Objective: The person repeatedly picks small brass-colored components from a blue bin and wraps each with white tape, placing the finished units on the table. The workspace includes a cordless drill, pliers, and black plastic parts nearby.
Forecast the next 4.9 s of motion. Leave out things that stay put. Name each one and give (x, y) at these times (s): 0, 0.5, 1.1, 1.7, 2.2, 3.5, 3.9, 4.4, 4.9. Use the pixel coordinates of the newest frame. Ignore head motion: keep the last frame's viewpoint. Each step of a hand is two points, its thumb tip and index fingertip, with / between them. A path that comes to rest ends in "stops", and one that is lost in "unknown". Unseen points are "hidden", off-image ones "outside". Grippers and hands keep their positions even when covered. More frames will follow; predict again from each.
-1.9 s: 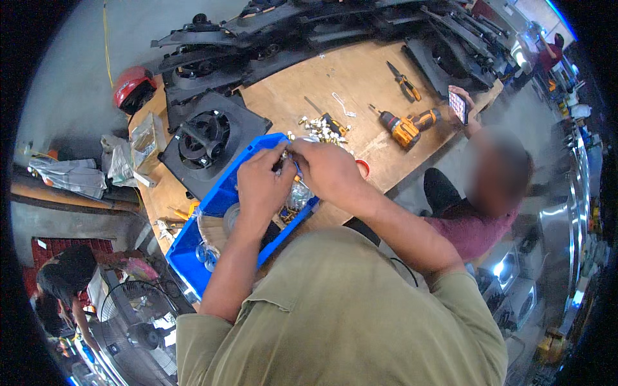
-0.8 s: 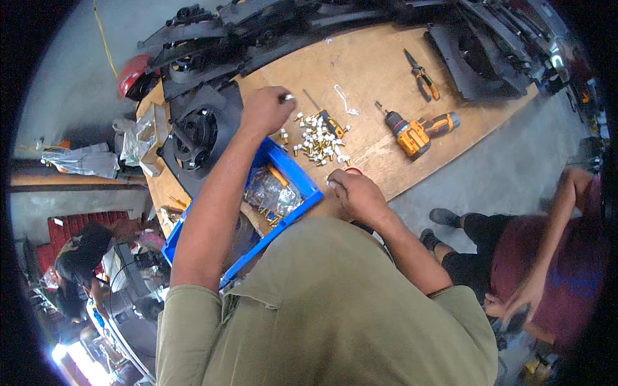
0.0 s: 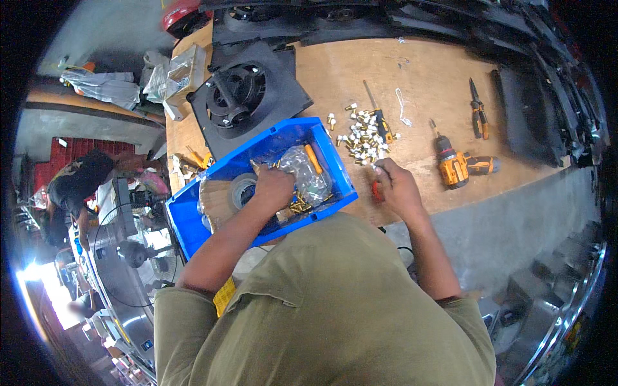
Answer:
white thread seal tape roll: (380, 171) (370, 168) (339, 155) (351, 147) (361, 146) (352, 140) stops
small brass fitting: hidden (301, 170) (339, 192) (340, 189) (340, 184) (343, 193) stops
left hand: (285, 194)/(283, 188) (307, 174)/(303, 172) (332, 191)/(324, 182) (328, 183)/(327, 171) (345, 196)/(332, 175) (332, 170)/(344, 182) (331, 168)/(340, 178) (333, 176)/(337, 184) (333, 174)/(338, 180)
right hand: (378, 170)/(377, 166) (370, 175)/(367, 168) (343, 184)/(338, 179) (349, 197)/(336, 174) (363, 218)/(348, 170) (354, 184)/(349, 146) (355, 188)/(348, 152) (352, 183)/(349, 156) (355, 182)/(344, 164)

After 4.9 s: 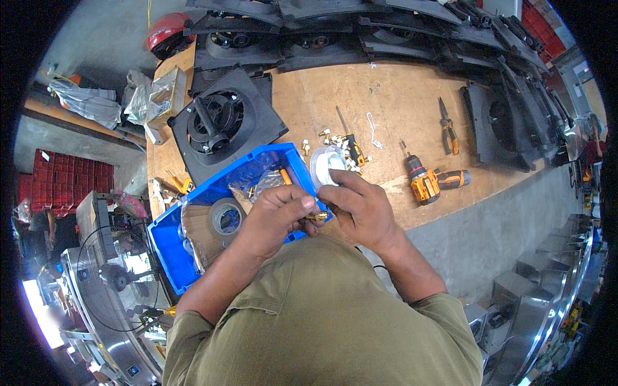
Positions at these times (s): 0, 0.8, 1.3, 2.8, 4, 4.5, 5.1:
white thread seal tape roll: (327, 168) (322, 174) (325, 174) (331, 219) (305, 172) (292, 205) (318, 215)
small brass fitting: (318, 216) (318, 210) (311, 207) (305, 194) (302, 212) (273, 185) (296, 189)
left hand: (308, 199)/(313, 204) (311, 208)/(312, 204) (315, 210)/(310, 200) (304, 201)/(295, 201) (299, 224)/(288, 217) (270, 193)/(258, 189) (295, 202)/(288, 198)
right hand: (329, 206)/(318, 189) (325, 212)/(318, 200) (322, 221)/(316, 203) (335, 254)/(328, 230) (332, 217)/(289, 168) (321, 237)/(296, 201) (338, 241)/(310, 214)

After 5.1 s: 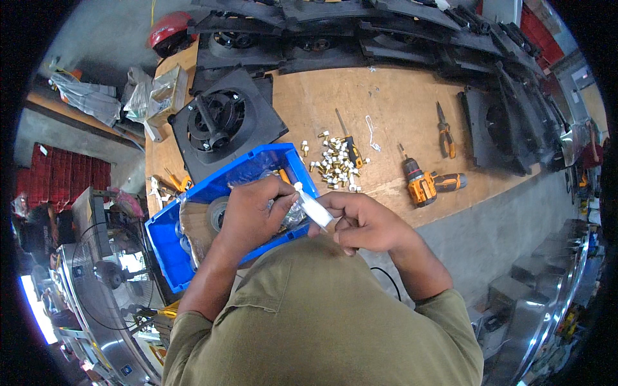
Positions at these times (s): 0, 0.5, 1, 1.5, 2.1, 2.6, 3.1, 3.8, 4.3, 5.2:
white thread seal tape roll: (318, 213) (317, 203) (303, 176) (296, 164) (295, 187) (307, 204) (299, 176) (300, 197) (304, 177) (340, 167)
small brass fitting: (296, 187) (294, 205) (301, 205) (304, 207) (282, 182) (289, 181) (303, 207) (283, 189) (286, 186) (314, 147)
left hand: (295, 200)/(289, 196) (291, 214)/(287, 205) (299, 212)/(288, 207) (302, 216)/(290, 209) (278, 193)/(268, 189) (289, 189)/(279, 185) (300, 216)/(288, 212) (280, 196)/(276, 171) (289, 193)/(285, 175) (306, 149)/(299, 138)
right hand: (337, 239)/(309, 212) (350, 234)/(312, 201) (353, 207)/(296, 171) (320, 197)/(287, 156) (311, 211)/(292, 182) (321, 233)/(299, 206) (322, 209)/(289, 180) (299, 210)/(299, 184) (297, 195)/(295, 177) (321, 189)/(322, 182)

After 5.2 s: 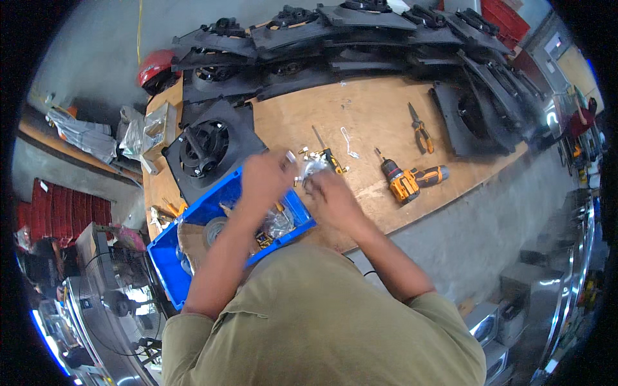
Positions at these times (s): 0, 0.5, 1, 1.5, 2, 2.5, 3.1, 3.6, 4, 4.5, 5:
white thread seal tape roll: (316, 172) (378, 199) (329, 206) (311, 221) (292, 195) (281, 190) (289, 190) (288, 189) (289, 182) (289, 204) (282, 198)
small brass fitting: hidden hidden hidden hidden (279, 216) (278, 215) (274, 210) (263, 208) (268, 227) (251, 191) (263, 212)
left hand: (283, 159)/(276, 151) (314, 173)/(311, 162) (261, 233)/(259, 224) (266, 223)/(263, 215) (280, 223)/(277, 213) (274, 219)/(275, 197) (266, 220)/(275, 190) (264, 217)/(270, 180) (263, 232)/(268, 171) (245, 194)/(253, 171) (254, 212)/(268, 186)
right hand: (301, 193)/(301, 187) (375, 206)/(373, 202) (327, 218)/(326, 215) (309, 234)/(308, 232) (287, 216)/(287, 210) (279, 217)/(276, 209) (279, 230)/(274, 206) (285, 225)/(285, 186) (294, 207)/(296, 170) (286, 221)/(295, 206) (283, 222)/(280, 205)

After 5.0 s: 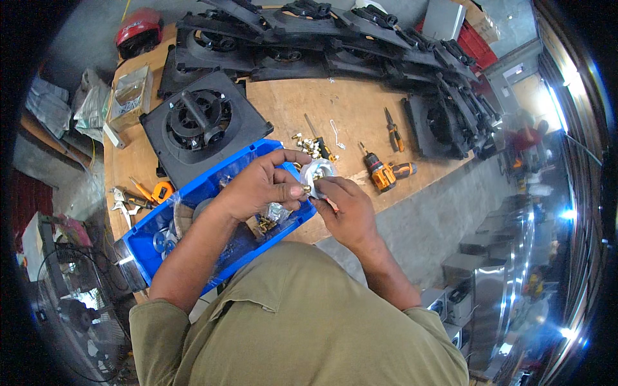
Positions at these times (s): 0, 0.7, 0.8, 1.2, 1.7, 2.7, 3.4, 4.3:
white thread seal tape roll: (319, 178) (319, 177) (322, 174) (308, 192) (317, 208) (315, 162) (319, 177) (315, 199)
small brass fitting: (305, 189) (300, 178) (302, 174) (299, 173) (305, 183) (324, 204) (318, 195) (306, 179)
left hand: (303, 188)/(306, 164) (298, 174)/(296, 176) (298, 172)/(296, 173) (296, 171)/(293, 167) (303, 186)/(295, 177) (320, 216)/(315, 207) (315, 200)/(308, 190) (306, 181)/(299, 174)
right hand: (316, 201)/(318, 184) (319, 201)/(316, 184) (319, 198)/(319, 181) (306, 215)/(310, 196) (318, 234)/(316, 209) (338, 198)/(313, 158) (318, 202)/(315, 177) (316, 219)/(311, 195)

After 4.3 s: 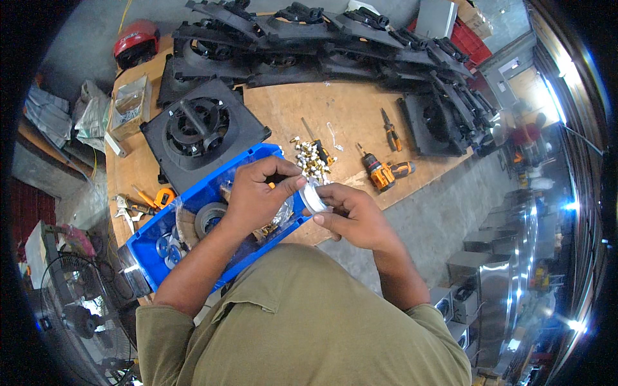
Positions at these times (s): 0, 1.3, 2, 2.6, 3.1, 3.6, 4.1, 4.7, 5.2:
white thread seal tape roll: (313, 199) (319, 165) (310, 192) (324, 178) (318, 167) (325, 160) (314, 156) (314, 160) (319, 165)
small brass fitting: (303, 179) (322, 202) (301, 172) (308, 200) (325, 202) (323, 209) (320, 212) (319, 209) (309, 188)
left hand: (303, 181)/(296, 175) (314, 207)/(315, 163) (298, 177)/(288, 164) (303, 196)/(292, 190) (318, 210)/(297, 207) (318, 210)/(291, 208) (314, 212)/(281, 208) (310, 210)/(278, 207) (303, 198)/(294, 194)
right hand: (314, 218)/(309, 195) (332, 199)/(313, 159) (331, 223)/(305, 191) (343, 207)/(317, 176) (336, 194)/(310, 163) (333, 198)/(317, 150) (322, 212)/(307, 147) (317, 201)/(305, 150) (319, 184)/(306, 165)

